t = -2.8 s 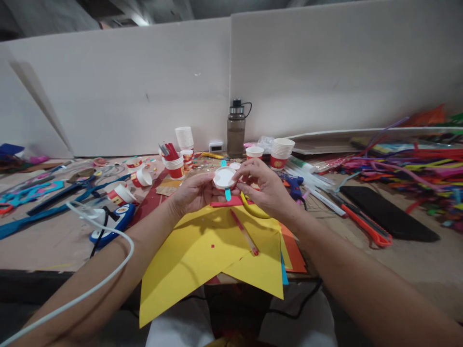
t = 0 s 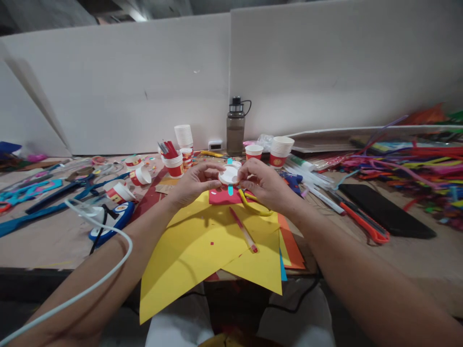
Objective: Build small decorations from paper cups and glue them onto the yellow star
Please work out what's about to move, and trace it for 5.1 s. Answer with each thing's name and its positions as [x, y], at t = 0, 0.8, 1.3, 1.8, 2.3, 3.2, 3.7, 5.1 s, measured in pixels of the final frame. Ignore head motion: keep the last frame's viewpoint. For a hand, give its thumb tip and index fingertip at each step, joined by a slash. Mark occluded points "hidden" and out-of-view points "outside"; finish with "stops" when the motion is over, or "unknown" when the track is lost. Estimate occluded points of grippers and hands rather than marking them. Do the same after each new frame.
left hand: [222, 184]/[223, 172] [221, 185]/[221, 173] [219, 181]/[219, 171] [226, 182]/[215, 172] [228, 177]/[227, 163] [225, 169]/[227, 162] [226, 172]/[227, 165] [227, 172]/[235, 166]
right hand: [241, 181]/[240, 182] [239, 182]/[238, 176] [242, 171]/[239, 166] [240, 174]/[239, 167] [244, 170]/[243, 166] [244, 166]/[243, 167] [241, 169]/[241, 168] [241, 173]/[240, 170]

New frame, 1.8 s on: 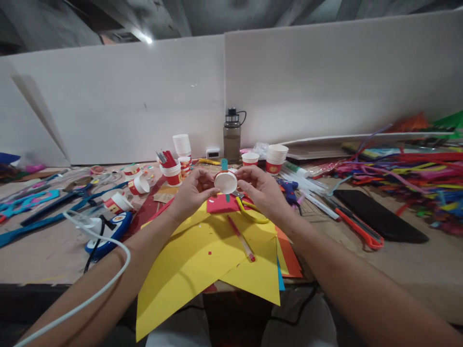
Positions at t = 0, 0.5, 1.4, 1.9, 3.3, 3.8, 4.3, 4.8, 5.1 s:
left hand: [223, 191]/[211, 181] [224, 186]/[223, 172] [221, 178]/[223, 171] [222, 181]/[224, 174] [223, 181]/[231, 175] [223, 186]/[230, 175] [224, 190]/[224, 174] [225, 192]/[222, 176] [225, 195]/[220, 179]
right hand: [236, 183]/[235, 176] [239, 179]/[238, 175] [239, 175]/[239, 176] [237, 178]/[237, 177] [236, 181]/[236, 178] [227, 196]/[224, 172] stops

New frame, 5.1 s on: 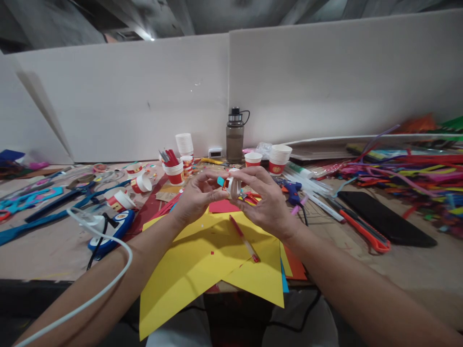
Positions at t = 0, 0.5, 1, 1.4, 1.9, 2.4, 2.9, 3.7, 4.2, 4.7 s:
paper cup-base decoration with teal stick: [232, 187] [232, 188] [230, 184] [221, 176] [222, 178] [229, 182] [229, 180] [221, 174] [223, 175] [216, 171]
blue hot glue gun: [292, 189] [292, 189] [292, 189] [292, 189] [292, 189] [292, 189] [292, 189] [292, 189] [291, 182] [280, 162]
left hand: [228, 195]/[224, 178] [227, 196]/[223, 180] [225, 189]/[222, 176] [213, 176]/[213, 165] [211, 175]/[216, 167] [222, 186]/[219, 173] [222, 184]/[220, 171] [215, 178]/[212, 165] [218, 182]/[213, 165] [213, 177]/[206, 164]
right hand: [233, 196]/[229, 175] [233, 198]/[229, 175] [231, 197]/[229, 171] [238, 184]/[237, 167] [232, 191]/[233, 169] [230, 192]/[231, 170] [231, 191]/[231, 169] [279, 159]/[276, 156] [285, 191]/[291, 191] [272, 178]/[269, 168]

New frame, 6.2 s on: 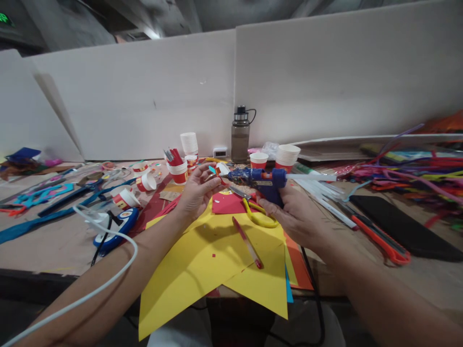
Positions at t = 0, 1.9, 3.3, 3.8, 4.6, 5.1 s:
paper cup-base decoration with teal stick: [221, 171] [224, 177] [232, 183] stops
blue hot glue gun: [266, 183] hidden [298, 189] stops
left hand: [221, 179]/[214, 165] [221, 180]/[218, 173] [230, 189]/[229, 173] [231, 193]/[231, 175] stops

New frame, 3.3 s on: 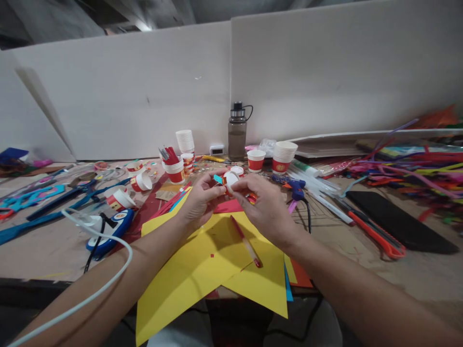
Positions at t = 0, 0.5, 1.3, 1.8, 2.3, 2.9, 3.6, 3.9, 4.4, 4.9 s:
right hand: [233, 192]/[232, 193] [236, 195]/[233, 199] stops

